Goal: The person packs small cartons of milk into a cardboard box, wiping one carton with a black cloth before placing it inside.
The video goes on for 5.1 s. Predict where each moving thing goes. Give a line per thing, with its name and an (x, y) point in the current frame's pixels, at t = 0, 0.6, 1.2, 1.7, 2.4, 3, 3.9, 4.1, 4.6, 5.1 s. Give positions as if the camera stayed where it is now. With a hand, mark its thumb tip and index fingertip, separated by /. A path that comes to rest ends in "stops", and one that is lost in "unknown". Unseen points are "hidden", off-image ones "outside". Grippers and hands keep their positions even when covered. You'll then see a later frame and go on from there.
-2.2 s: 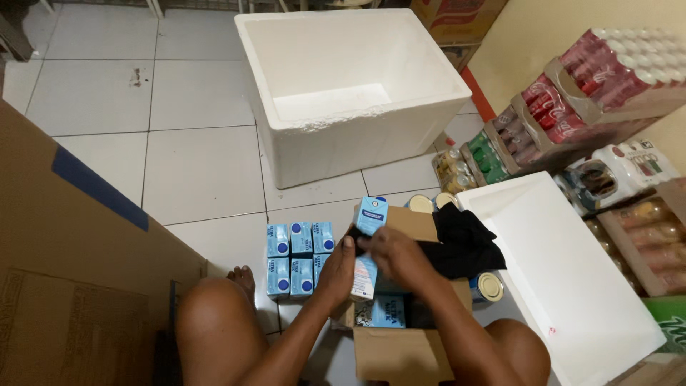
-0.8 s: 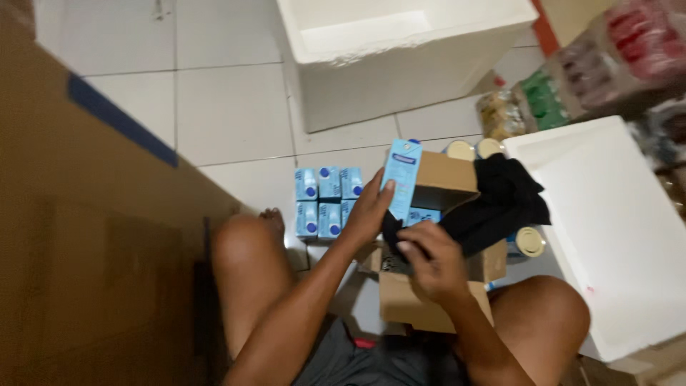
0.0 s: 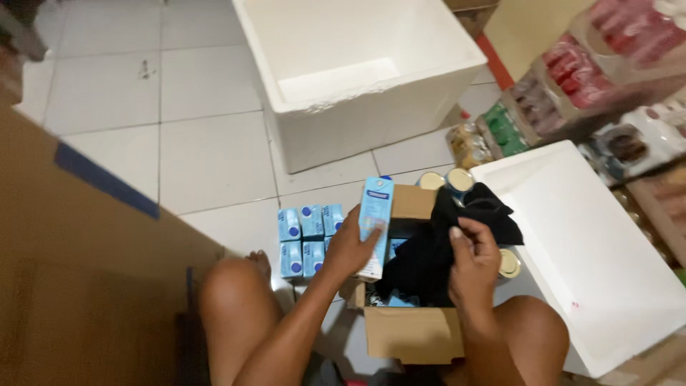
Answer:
blue Ultra Milk carton: (374, 225) (377, 221) (368, 223) (359, 226) (360, 226) (359, 220) (360, 218) (366, 218) (364, 231) (368, 220)
black cloth: (445, 247) (468, 228) (459, 238) (460, 234) (457, 236) (455, 234) (462, 236) (461, 234) (445, 243) (456, 233)
left hand: (383, 221)/(367, 200) (399, 230)/(361, 194) (354, 234)/(354, 199) (352, 215)/(350, 203) (363, 230)/(352, 205) (375, 236)/(352, 204) (373, 239)/(353, 203) (381, 238)/(359, 202) (375, 242)/(357, 210) (381, 239)/(363, 202)
right hand: (447, 234)/(450, 223) (390, 177)/(391, 173) (379, 258)/(369, 248) (366, 240)/(366, 241) (394, 192)/(387, 182) (385, 203)/(371, 194) (377, 231)/(371, 228) (393, 205)/(387, 190) (359, 222)/(353, 227) (405, 209)/(403, 201)

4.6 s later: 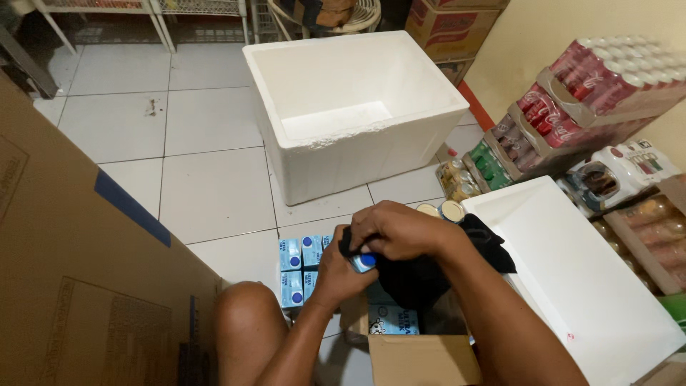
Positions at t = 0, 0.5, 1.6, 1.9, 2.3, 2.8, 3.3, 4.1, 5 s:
blue Ultra Milk carton: (363, 258) (367, 248) (352, 242) (350, 242) (344, 242) (332, 239) (336, 232) (337, 241) (338, 242)
black cloth: (439, 266) (448, 259) (447, 263) (454, 261) (447, 263) (449, 263) (447, 262) (460, 263) (445, 269)
left hand: (374, 269)/(356, 239) (379, 266)/(361, 232) (346, 261)/(339, 232) (341, 262)/(335, 232) (341, 263)/(332, 223) (343, 233)/(324, 223) (314, 217)/(324, 222) (308, 228)/(328, 225) (306, 232)/(324, 227)
right hand: (360, 248)/(354, 253) (400, 238)/(398, 230) (379, 253)/(368, 240) (379, 239)/(369, 228) (373, 252)/(363, 243) (369, 257)/(372, 244) (365, 283)/(357, 268) (399, 249)/(391, 237) (369, 286)/(362, 273)

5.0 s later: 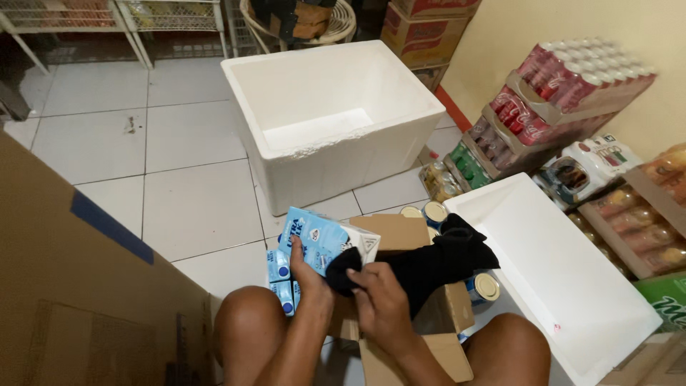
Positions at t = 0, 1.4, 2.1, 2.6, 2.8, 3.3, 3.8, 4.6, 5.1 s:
blue Ultra Milk carton: (327, 244) (348, 256) (359, 290) (372, 293) (358, 278) (352, 265) (353, 259) (403, 258) (430, 280)
black cloth: (431, 263) (443, 258) (449, 252) (462, 249) (451, 253) (532, 191) (474, 244) (479, 242) (479, 242)
left hand: (295, 236)/(313, 231) (314, 231)/(334, 225) (331, 246)/(352, 247) (351, 256)/(369, 259) (333, 239)/(359, 245) (318, 231)/(343, 227) (326, 231)/(348, 228) (402, 279)/(385, 239) (398, 324)/(396, 256)
right hand: (359, 284)/(352, 272) (375, 285)/(378, 285) (385, 256)/(378, 254) (398, 247)/(395, 234) (386, 273)/(376, 259) (596, 170)/(620, 153) (477, 260)/(477, 249) (388, 277)/(422, 223) (475, 314)/(462, 241)

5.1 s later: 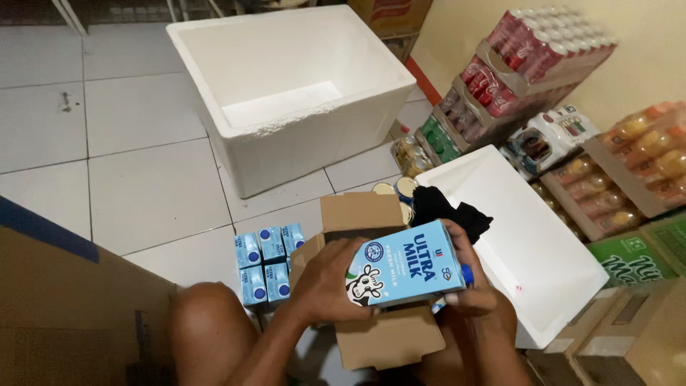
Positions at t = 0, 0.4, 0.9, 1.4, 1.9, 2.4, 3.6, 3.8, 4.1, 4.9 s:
blue Ultra Milk carton: (405, 265) (395, 270) (395, 253) (394, 246) (390, 263) (382, 268) (392, 261) (393, 262) (388, 265) (370, 291)
left hand: (373, 311)/(370, 242) (362, 303)/(367, 245) (365, 281)/(370, 225) (365, 274)/(368, 224) (362, 229)/(351, 240) (339, 239)/(328, 241) (367, 283)/(366, 244) (365, 292)/(373, 248) (352, 296)/(371, 247) (337, 315)/(354, 273)
right hand: (450, 298)/(437, 224) (414, 297)/(410, 236) (411, 283)/(411, 222) (406, 273)/(407, 222) (439, 229)/(416, 246) (444, 229)/(409, 257) (419, 290)/(404, 244) (410, 289)/(403, 238) (412, 287)/(399, 240) (403, 308)/(383, 279)

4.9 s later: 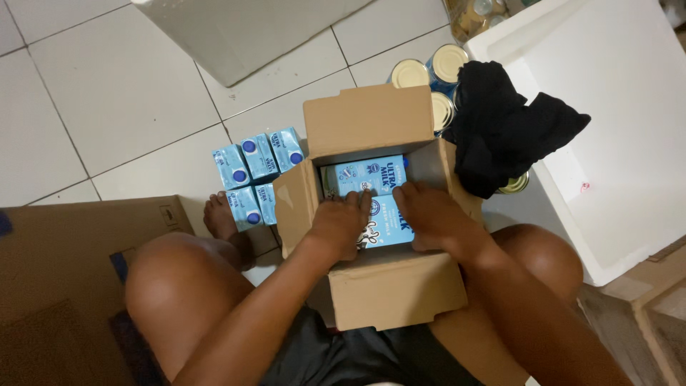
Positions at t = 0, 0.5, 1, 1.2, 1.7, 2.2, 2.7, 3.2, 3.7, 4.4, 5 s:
blue Ultra Milk carton: (244, 208) (244, 208) (244, 208) (244, 208) (244, 208) (244, 208) (244, 208) (237, 208) (231, 210) (206, 213) (325, 235)
left hand: (344, 248)/(366, 195) (353, 232)/(361, 193) (354, 231)/(362, 192) (358, 228)/(363, 191) (356, 235)/(354, 223) (375, 235)/(373, 223) (239, 161)/(226, 171) (259, 196)/(211, 205) (242, 226)/(214, 215) (202, 233)/(142, 172) (290, 171)/(297, 160)
right hand: (425, 241)/(402, 204) (411, 230)/(393, 198) (404, 218)/(393, 195) (401, 219)/(393, 193) (402, 225)/(393, 205) (389, 224)/(390, 207) (393, 200)/(386, 175) (431, 190)/(430, 162) (437, 194)/(435, 167) (422, 199)/(419, 162) (346, 255)/(335, 214)

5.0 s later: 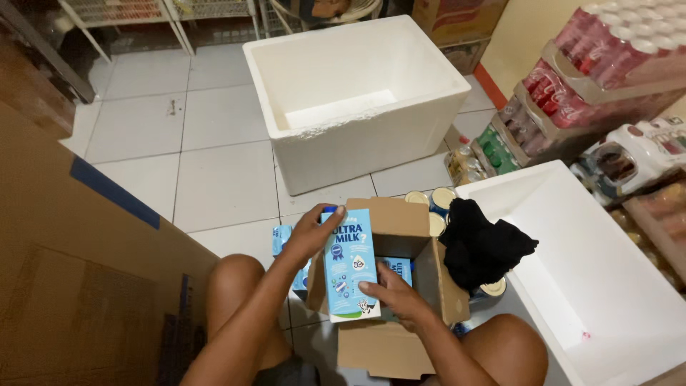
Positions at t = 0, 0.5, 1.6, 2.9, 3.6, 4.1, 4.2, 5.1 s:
black cloth: (482, 244) (482, 244) (415, 250) (412, 244) (434, 245) (418, 249) (426, 246) (420, 252)
left hand: (343, 207)/(344, 212) (328, 211)/(337, 222) (317, 221)/(322, 221) (305, 223)/(320, 221) (319, 222)/(321, 220) (323, 224)/(324, 218) (323, 224)/(324, 218) (321, 221)/(327, 213)
right hand: (360, 283)/(356, 264) (360, 273)/(369, 285) (344, 279)/(336, 279) (336, 267)/(330, 261) (357, 220)/(358, 215) (364, 284)/(362, 281) (364, 256)/(362, 252) (352, 279)/(353, 278)

